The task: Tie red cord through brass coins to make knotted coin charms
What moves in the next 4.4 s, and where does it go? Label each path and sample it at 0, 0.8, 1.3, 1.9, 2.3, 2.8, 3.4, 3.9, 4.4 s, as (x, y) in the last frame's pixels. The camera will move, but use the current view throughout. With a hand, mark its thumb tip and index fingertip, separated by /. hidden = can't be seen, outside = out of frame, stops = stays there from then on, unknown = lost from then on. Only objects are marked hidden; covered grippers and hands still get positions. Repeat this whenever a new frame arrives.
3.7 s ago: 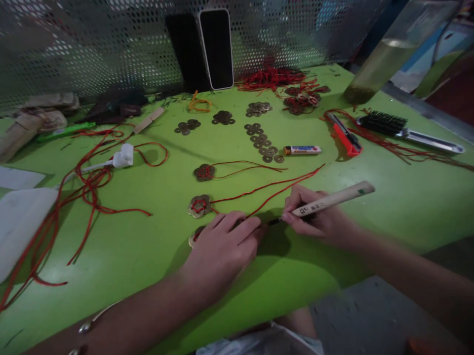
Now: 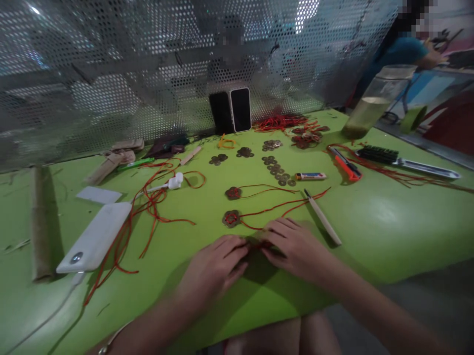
coin charm with short knotted red cord: (252, 246) (245, 251) (244, 252) (247, 252) (245, 248) (247, 250) (249, 243) (256, 240) (262, 239)
left hand: (245, 263)/(251, 252) (244, 256)/(246, 251) (246, 258)/(247, 250) (242, 253)/(243, 247) (241, 249)/(242, 245) (242, 250)/(242, 244) (234, 239)/(237, 229) unknown
right hand: (265, 247)/(261, 243) (254, 258)/(254, 252) (257, 257)/(255, 256) (258, 254)/(259, 254) (260, 249)/(256, 248) (257, 250)/(255, 251) (260, 244)/(261, 250) (267, 242)/(266, 247) (274, 242)/(273, 245)

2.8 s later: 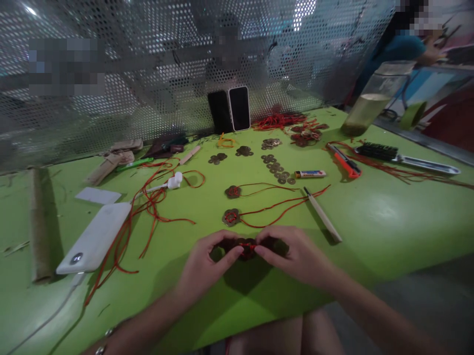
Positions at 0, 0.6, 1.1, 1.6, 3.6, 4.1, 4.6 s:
coin charm with short knotted red cord: (247, 248) (248, 241) (256, 239) (262, 237) hidden hidden (262, 230)
left hand: (242, 248)/(242, 243) (234, 237)/(236, 227) unknown
right hand: (257, 248)/(255, 249) (260, 242)/(261, 248) (267, 240)/(266, 245) (274, 240)/(273, 243) unknown

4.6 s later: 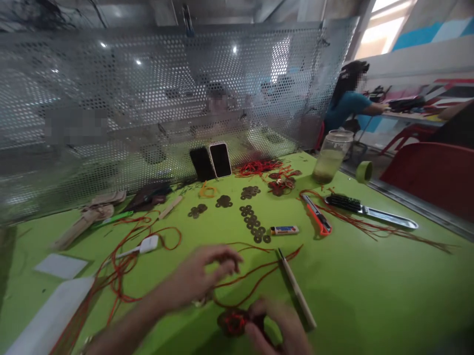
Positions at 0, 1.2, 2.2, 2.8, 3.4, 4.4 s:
coin charm with short knotted red cord: (234, 321) (225, 329) (224, 332) (189, 305) (192, 304) outside
left hand: (235, 260)/(244, 261) (230, 343)/(235, 333) (232, 343)/(233, 329) (195, 305)/(194, 302) (196, 305)/(196, 305) (213, 306)/(216, 297)
right hand: (250, 326)/(247, 328) (240, 332)/(239, 335) (239, 346)/(229, 321) (250, 322)/(246, 328) (236, 333)/(236, 338) (305, 326)/(305, 328)

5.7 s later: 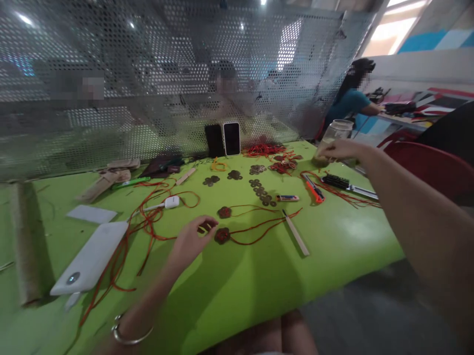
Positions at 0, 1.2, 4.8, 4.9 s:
coin charm with long red cords: (222, 236) (218, 229) (221, 228) (223, 223)
left hand: (216, 229)/(217, 226) (216, 227)/(221, 227) (198, 132)/(197, 132) (204, 140)/(208, 141)
right hand: (319, 150)/(326, 156) (225, 225)/(224, 230) (231, 222)/(228, 229) (234, 217)/(231, 224)

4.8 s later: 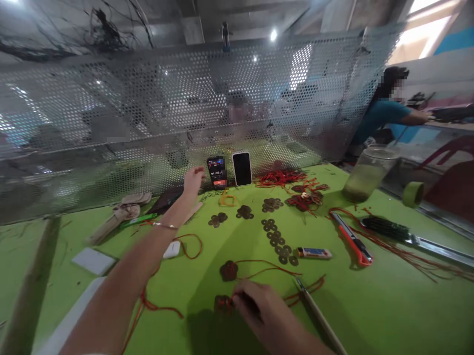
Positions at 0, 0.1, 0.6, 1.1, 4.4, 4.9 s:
coin charm with long red cords: (224, 304) (226, 298) (226, 320) (210, 325) (204, 333) (204, 333)
left hand: (205, 167)/(206, 167) (210, 179)/(214, 179) (229, 317)/(225, 309) (223, 328)/(216, 341) (217, 337)/(213, 346) (217, 337)/(216, 342)
right hand: (237, 298)/(234, 307) (240, 293)/(237, 301) (232, 309)/(229, 316) (234, 321)/(231, 323) unknown

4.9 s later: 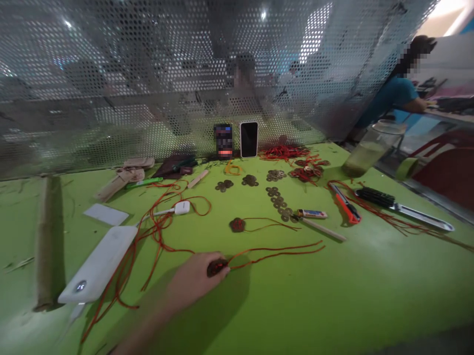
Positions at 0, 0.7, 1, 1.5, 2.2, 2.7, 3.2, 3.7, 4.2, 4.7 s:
wooden-handled craft tool: (321, 228) (321, 228) (321, 228) (321, 228) (313, 213) (310, 204) stops
coin charm with long red cords: (217, 266) (222, 273) (217, 262) (228, 262) (234, 261) (234, 260) (234, 260) (235, 260) (234, 261) (232, 264)
lighter: (313, 214) (313, 214) (313, 214) (313, 214) (312, 205) (312, 199) (317, 201) stops
left hand: (228, 268)/(226, 273) (237, 275)/(231, 284) (232, 263)/(228, 270) (223, 261)/(221, 255) (228, 271)/(236, 262) (229, 272)/(237, 263) (228, 273)/(236, 264) (227, 274)/(236, 265) (229, 274)/(237, 264) (227, 269)/(233, 265)

